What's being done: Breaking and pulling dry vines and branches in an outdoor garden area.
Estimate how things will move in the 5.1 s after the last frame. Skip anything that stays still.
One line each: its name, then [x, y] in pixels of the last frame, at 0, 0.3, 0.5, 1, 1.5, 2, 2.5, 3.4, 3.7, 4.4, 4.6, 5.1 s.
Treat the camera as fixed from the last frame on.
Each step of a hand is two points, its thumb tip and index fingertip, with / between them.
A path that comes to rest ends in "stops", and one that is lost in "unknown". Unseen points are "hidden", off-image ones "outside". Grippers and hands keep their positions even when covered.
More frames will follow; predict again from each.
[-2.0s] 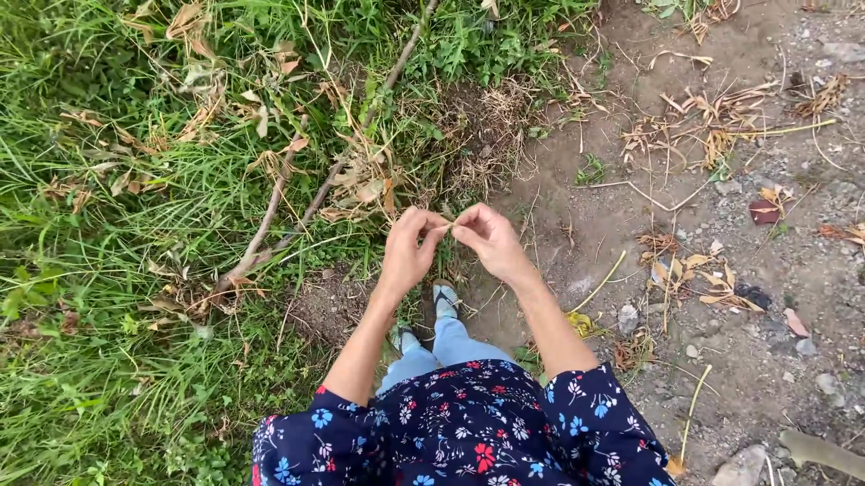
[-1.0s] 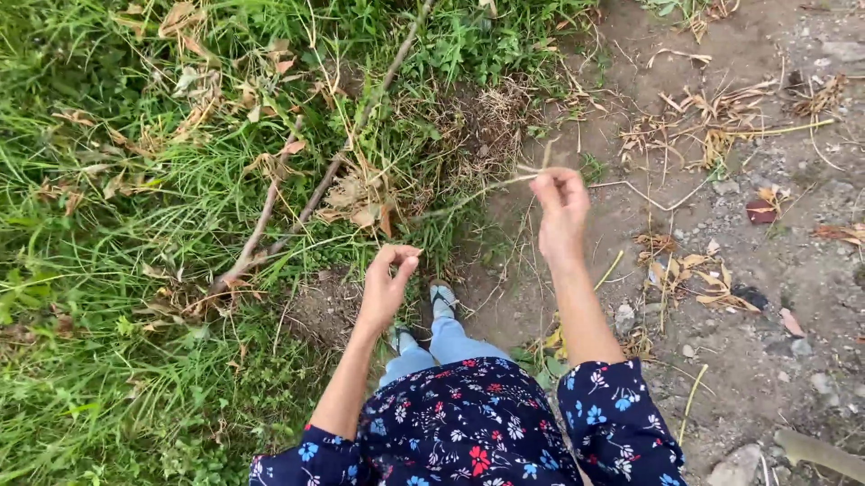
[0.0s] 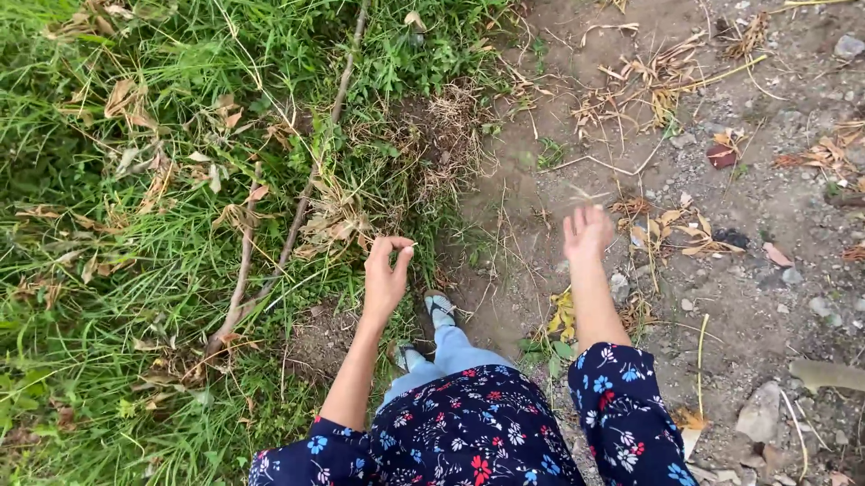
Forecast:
dry stem with brown leaf cluster: [346, 219] [328, 220] [326, 217] [363, 208] [325, 238] [334, 293] [359, 255] [365, 275] [391, 257] [422, 283] [434, 276] [483, 297]
left hand: [408, 248]/[406, 243] [388, 267]/[386, 261] [389, 291]/[389, 287] [412, 324]/[414, 319] [362, 250]/[358, 233] [336, 279]/[322, 268] [272, 292]/[258, 281] [254, 249]/[241, 226] [272, 244]/[265, 224] [362, 229]/[361, 213] [369, 239]/[374, 222] [393, 255]/[411, 239]
right hand: [595, 207]/[600, 207] [517, 216]/[524, 197] [453, 233]/[448, 225] [394, 245]/[392, 246] [413, 274]/[412, 276] [440, 272]/[440, 270] [478, 206]/[471, 205] [531, 172]/[529, 168] [578, 157]/[580, 153] [559, 216]/[547, 222] [550, 222]/[542, 230] [612, 260]/[606, 269]

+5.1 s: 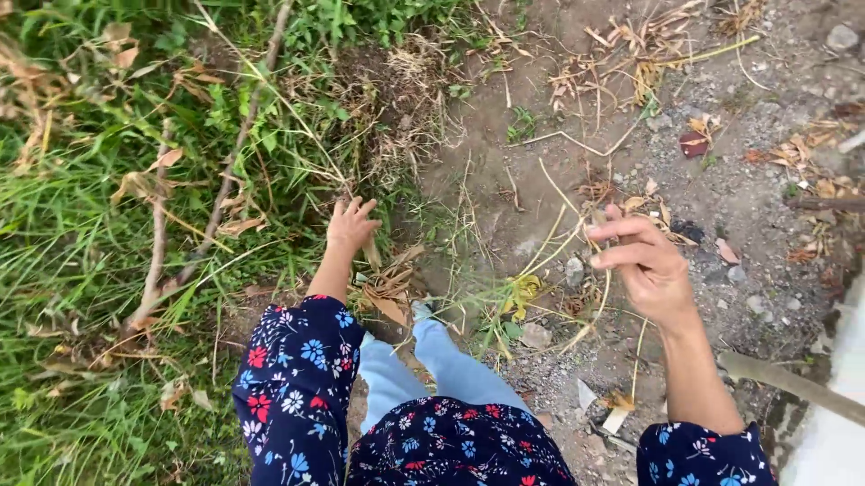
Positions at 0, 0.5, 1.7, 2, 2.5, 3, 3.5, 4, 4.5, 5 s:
dry stem with brown leaf cluster: [466, 290] [446, 241] [315, 271] stops
thin pale branching vine stem: [291, 111] [255, 148] [414, 199] [416, 193] [400, 194] [414, 186] [422, 189] [414, 229] [396, 190] [415, 208]
left hand: [366, 234]/[386, 217] [380, 207]/[374, 200] [410, 207]/[413, 202] [404, 210]/[409, 202] [395, 207]/[403, 196] [405, 204]/[409, 196] [400, 207]/[410, 198] [363, 252]/[368, 247] [368, 226]/[366, 215] [389, 234]/[390, 226]
right hand: [602, 255]/[597, 264] [653, 212]/[636, 203] [430, 194]/[428, 195] [427, 195]/[424, 196] [457, 191]/[452, 168] [455, 179]/[468, 168] [471, 164]/[468, 163] [569, 170]/[566, 167] [524, 188]/[526, 182] [446, 214]/[445, 193]

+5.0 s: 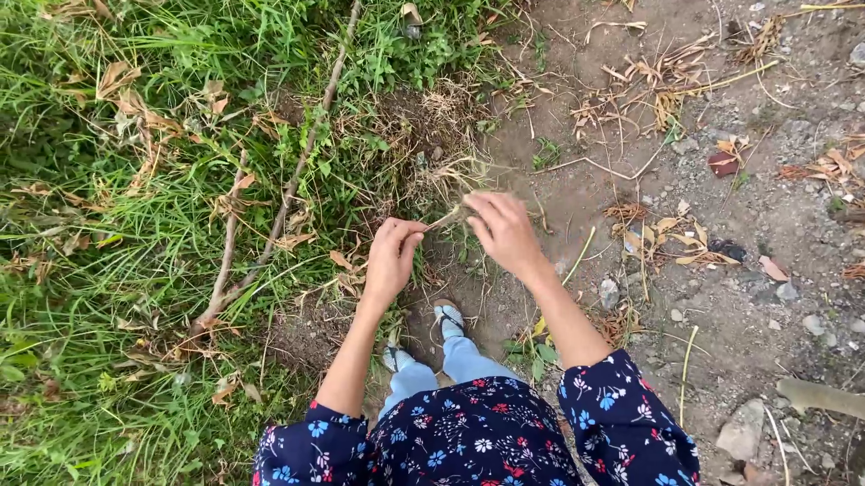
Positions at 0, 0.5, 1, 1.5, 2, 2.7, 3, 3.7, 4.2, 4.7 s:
thin pale branching vine stem: [443, 216] [441, 216] [423, 231] [414, 217] [412, 223] [392, 225] [398, 217] [417, 225] [418, 226] [425, 228]
left hand: [420, 235]/[421, 228] [440, 218]/[448, 208] [454, 220]/[456, 214] [432, 211]/[433, 205] [436, 212]/[436, 206] [404, 220]/[407, 209] [412, 217]/[411, 206] [425, 206]/[423, 198] [424, 216]/[422, 210] [437, 218]/[435, 210]
right hand: [473, 216]/[471, 197] [480, 205]/[467, 207] [471, 206]/[471, 205] [454, 214]/[452, 209] [450, 206]/[454, 204] [425, 215]/[430, 207] [424, 213]/[430, 203] [437, 197]/[437, 196] [439, 196]/[439, 197] [450, 200]/[449, 201]

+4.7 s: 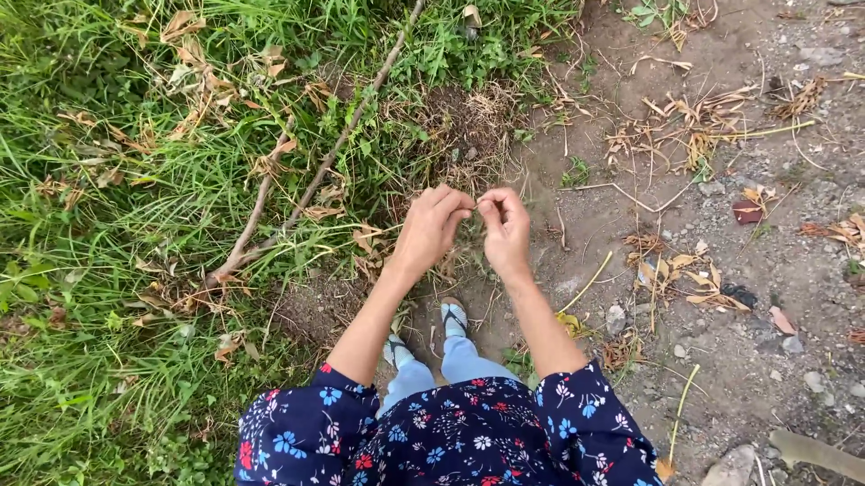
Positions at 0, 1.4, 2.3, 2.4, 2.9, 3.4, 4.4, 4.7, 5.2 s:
left hand: [468, 212]/[467, 205] [450, 221]/[435, 203] [443, 218]/[439, 214] [442, 218]/[440, 214] [440, 219]/[436, 210] [440, 235]/[458, 221] [457, 203]/[454, 198] [449, 198]/[449, 193] [467, 213]/[463, 212]
right hand: [482, 198]/[480, 199] [458, 213]/[462, 212] [463, 191]/[452, 198] [461, 190]/[452, 198] [453, 224]/[451, 203] [474, 199]/[475, 203] [462, 202]/[466, 192] [468, 202]/[471, 196] [472, 220]/[471, 209]

